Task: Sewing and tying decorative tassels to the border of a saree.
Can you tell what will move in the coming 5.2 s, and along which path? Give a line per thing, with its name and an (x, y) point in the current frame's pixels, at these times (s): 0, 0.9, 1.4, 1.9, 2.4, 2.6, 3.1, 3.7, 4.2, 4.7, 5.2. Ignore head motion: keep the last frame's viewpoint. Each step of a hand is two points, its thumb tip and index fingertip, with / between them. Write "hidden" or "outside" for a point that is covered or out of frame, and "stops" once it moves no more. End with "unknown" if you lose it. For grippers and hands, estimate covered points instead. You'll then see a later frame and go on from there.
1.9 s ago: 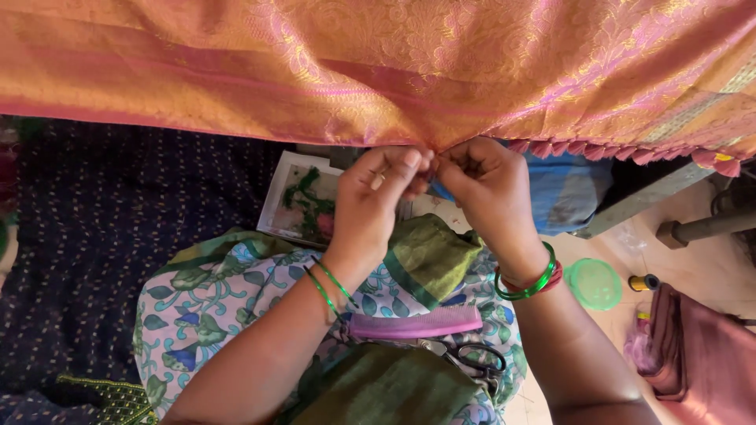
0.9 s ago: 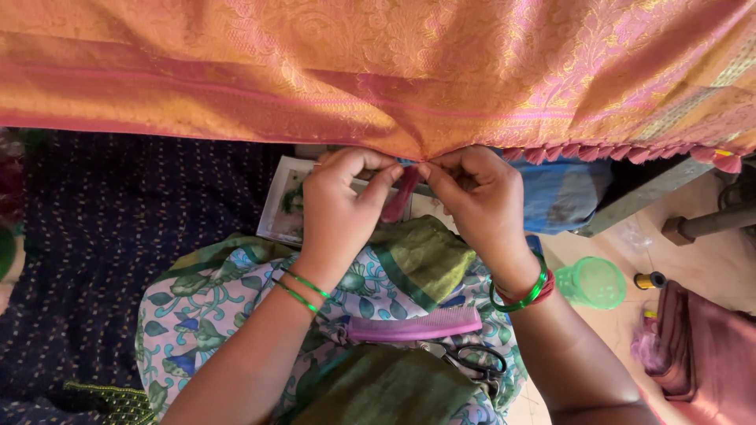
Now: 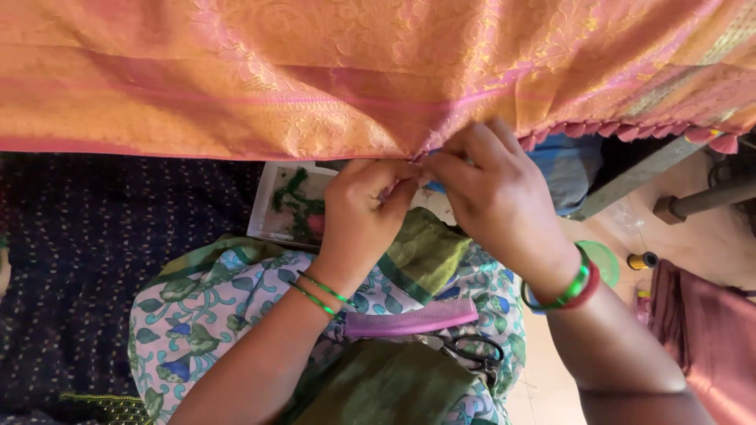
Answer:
pink tassel thread bundle: hidden hidden (395, 207) (400, 197) (405, 188) (406, 194) (400, 186) (393, 196) (386, 203) (403, 193) (410, 187)
left hand: (413, 178)/(415, 171) (405, 174)/(400, 175) (409, 179)/(405, 183) (412, 203)/(410, 199) (393, 174)/(418, 128) (391, 179)/(399, 167) (393, 157)/(385, 159) (415, 175)/(409, 161) (395, 164)/(397, 171) (406, 166)/(401, 163) (398, 161)/(383, 162)
right hand: (446, 176)/(428, 163) (424, 173)/(422, 161) (430, 177)/(423, 168) (430, 167)/(439, 164) (437, 173)/(434, 166) (441, 167)/(440, 159) (449, 178)/(421, 166) (438, 169)/(427, 161) (413, 170)/(399, 154) (438, 161)/(426, 154) (454, 159)/(457, 153)

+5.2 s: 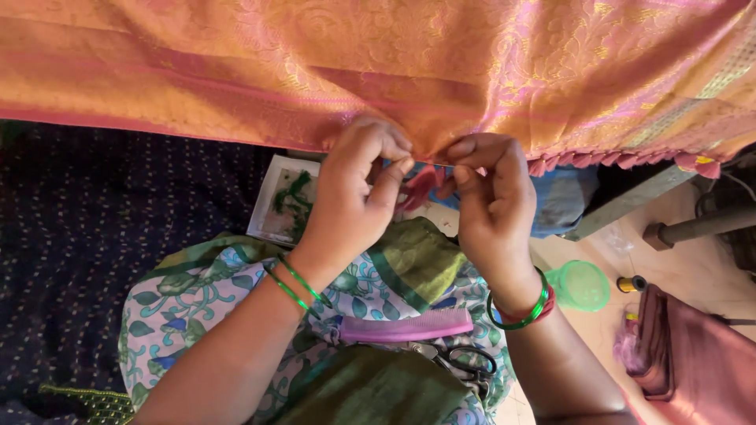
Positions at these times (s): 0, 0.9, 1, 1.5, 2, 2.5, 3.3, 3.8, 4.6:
black-handled scissors: (444, 355) (444, 355) (444, 355) (458, 373) (499, 341) (483, 262) (501, 253) (551, 246) (519, 195)
pink tassel thread bundle: (419, 188) (412, 177) (413, 179) (418, 159) (410, 179) (402, 199) (397, 179) (417, 175) (409, 190)
left hand: (410, 162)/(397, 162) (406, 193)/(407, 189) (401, 186)/(400, 187) (403, 162)/(404, 164) (409, 155)/(405, 158) (388, 170)/(383, 175) (383, 167)/(380, 172) (422, 149)/(433, 144) (412, 166)/(425, 171)
right hand: (462, 165)/(466, 159) (423, 241)/(415, 239) (425, 284)/(428, 280) (493, 407)/(483, 375) (531, 379)/(508, 374) (508, 304)/(502, 300) (504, 300)/(520, 294) (554, 295)/(572, 282) (534, 241)/(560, 207)

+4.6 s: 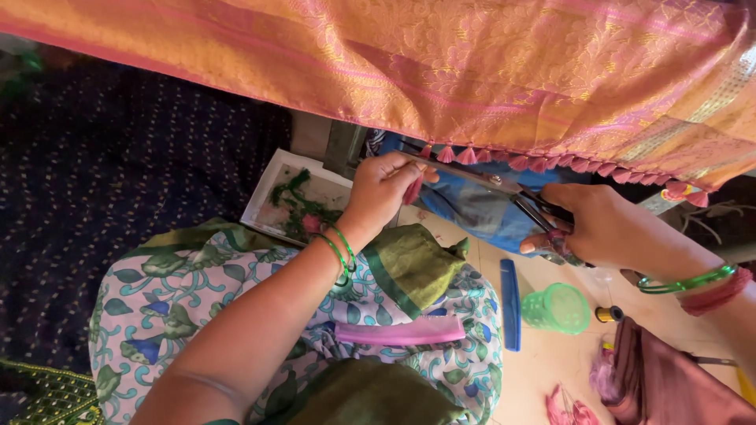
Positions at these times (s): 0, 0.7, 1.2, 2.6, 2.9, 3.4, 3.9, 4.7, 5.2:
black-handled scissors: (520, 196) (516, 225) (417, 355) (407, 339) stops
pink tassel thread bundle: (413, 187) (404, 197) (380, 196) hidden hidden hidden hidden hidden hidden
long pink thread bundle: hidden hidden hidden hidden hidden hidden hidden (444, 272) (440, 253)
left hand: (419, 164)/(431, 171) (410, 174)/(419, 179) (370, 166)/(383, 169) (403, 223)/(396, 221) (304, 219)/(298, 215) (263, 233)/(256, 230) (258, 233)/(250, 231) (403, 302)/(389, 294) (431, 158)/(436, 142)
right hand: (529, 244)/(556, 214) (514, 261)/(541, 246) (456, 374)/(447, 356) (530, 308)/(520, 300) (469, 285)/(470, 283) (472, 286)/(474, 285) (496, 283)/(496, 275) (488, 261)/(488, 260) (478, 249)/(480, 241)

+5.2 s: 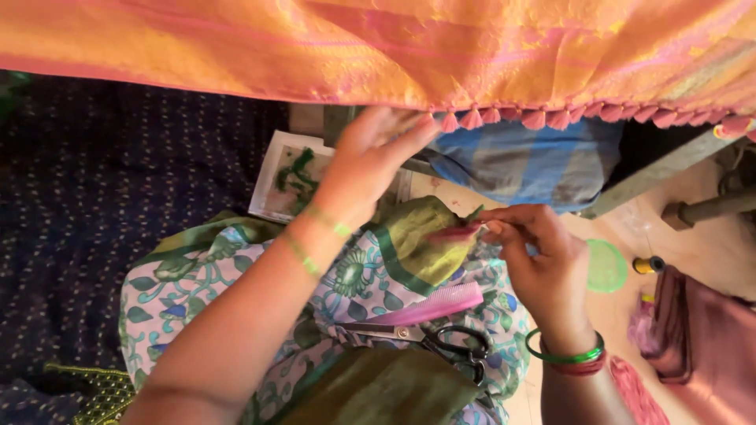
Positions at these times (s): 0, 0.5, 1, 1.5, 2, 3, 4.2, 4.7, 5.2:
long pink thread bundle: (455, 234) (445, 212) (423, 193) (404, 186) (401, 187) (401, 189) (476, 95) (453, 101) (464, 147)
sewing needle: (483, 227) (437, 164) hidden hidden hidden hidden (609, 37) (563, 29) hidden
left hand: (432, 130)/(437, 109) (392, 135)/(396, 125) (401, 146)/(404, 128) (408, 148)/(412, 150) (404, 150)/(407, 154) (417, 141)/(429, 145) (412, 143)/(430, 147) (403, 162)/(404, 156) (406, 154)/(410, 138)
right hand: (496, 224)/(498, 216) (443, 189)/(441, 173) (431, 163)/(425, 168) (433, 161)/(425, 153) (424, 161)/(422, 156) (445, 145)/(438, 133) (601, 33)/(621, 46) (556, 12)/(588, 18) (595, 83)/(608, 83)

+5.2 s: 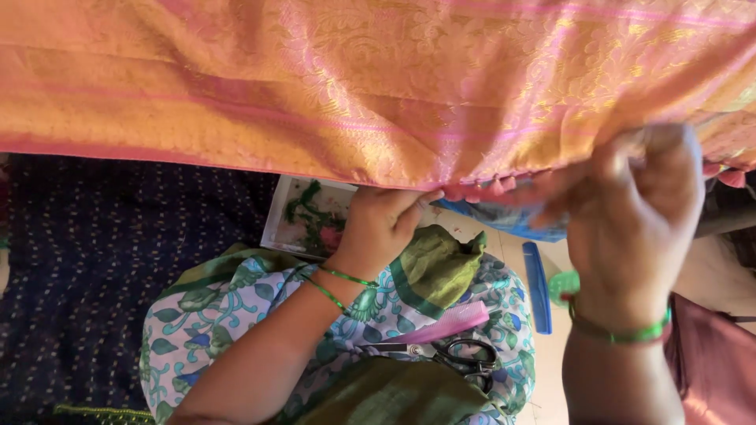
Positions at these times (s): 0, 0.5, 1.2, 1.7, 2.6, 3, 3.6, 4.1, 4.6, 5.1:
pink comb: (435, 326) (435, 326) (435, 326) (450, 323) (453, 302) (483, 240) (480, 214) (486, 209) (478, 224) (458, 282)
long pink thread bundle: (490, 192) (437, 197) (428, 208) (428, 210) (404, 211) (415, 202) (411, 184) (410, 181) (407, 195) (410, 202)
left hand: (433, 193)/(436, 179) (432, 187)/(444, 198) (432, 184)/(439, 181) (439, 174)/(444, 171) (438, 170)/(429, 198) (434, 164)/(437, 180) (428, 162)/(427, 182) (428, 163)/(429, 182) (426, 159)/(430, 178) (430, 167)/(434, 187)
right hand: (612, 149)/(623, 149) (462, 261)/(429, 238) (438, 209)/(436, 206) (431, 343)/(402, 335) (447, 321)/(444, 283) (482, 241)/(459, 210) (472, 219)/(450, 194) (473, 224)/(446, 203) (469, 235)/(435, 214) (450, 296)/(423, 275)

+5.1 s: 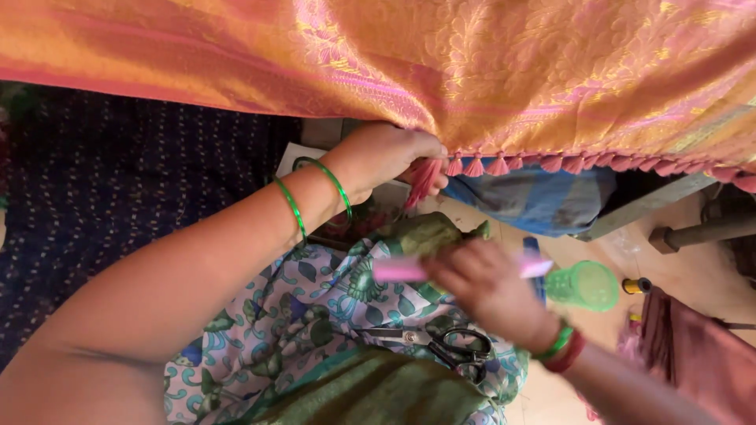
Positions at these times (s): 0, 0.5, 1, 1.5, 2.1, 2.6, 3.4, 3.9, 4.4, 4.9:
pink comb: (461, 268) (411, 311) stops
long pink thread bundle: (423, 181) (421, 186) (436, 181) (436, 169) (435, 155) (434, 187) (508, 150) stops
gold thread spool: (635, 286) (635, 286) (635, 286) (635, 286) (635, 286) (635, 286) (635, 286) (635, 286) (673, 272) (698, 304)
left hand: (440, 148)/(442, 169) (427, 156)/(427, 171) (428, 176)/(441, 183) (429, 152)/(433, 159) (430, 175)/(424, 164) (431, 172)/(441, 177) (411, 164)/(398, 127) (364, 203)/(362, 190) (361, 239)/(361, 227) (471, 253)/(462, 240)
right hand: (451, 283)/(425, 260) (562, 205)/(562, 197) (493, 165)/(449, 173) (438, 168)/(420, 183) (447, 149)/(439, 143) (431, 191)/(415, 202) (524, 250)/(522, 244) (636, 303)/(630, 292) (635, 281)/(657, 265) (655, 312)/(674, 330)

